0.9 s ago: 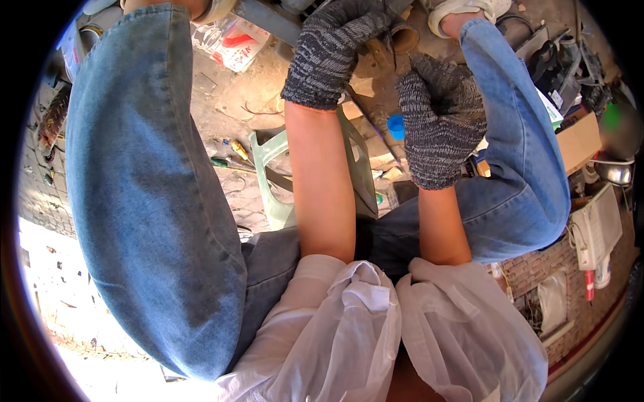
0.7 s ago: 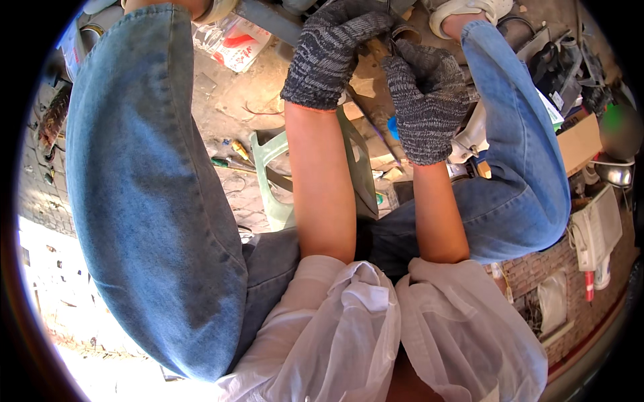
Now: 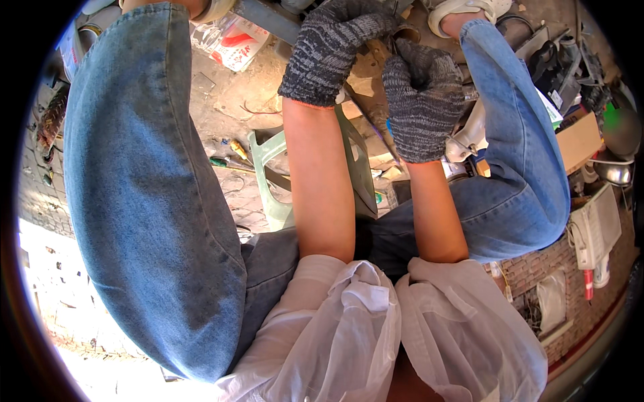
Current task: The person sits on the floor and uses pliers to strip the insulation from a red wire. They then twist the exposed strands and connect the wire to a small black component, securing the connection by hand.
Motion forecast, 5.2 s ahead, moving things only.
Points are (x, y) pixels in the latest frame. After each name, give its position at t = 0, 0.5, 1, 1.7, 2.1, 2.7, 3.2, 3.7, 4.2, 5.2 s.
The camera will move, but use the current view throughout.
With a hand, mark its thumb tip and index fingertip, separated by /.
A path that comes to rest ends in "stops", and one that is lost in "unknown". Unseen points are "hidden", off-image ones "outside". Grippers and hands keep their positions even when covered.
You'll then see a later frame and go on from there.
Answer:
left hand: (387, 15)/(391, 11) (385, 14)/(391, 12) (389, 19)/(396, 14) (386, 22)/(390, 13) (389, 24)/(392, 12) (385, 30)/(386, 15) (384, 34)/(390, 19) (386, 30)/(391, 16) stops

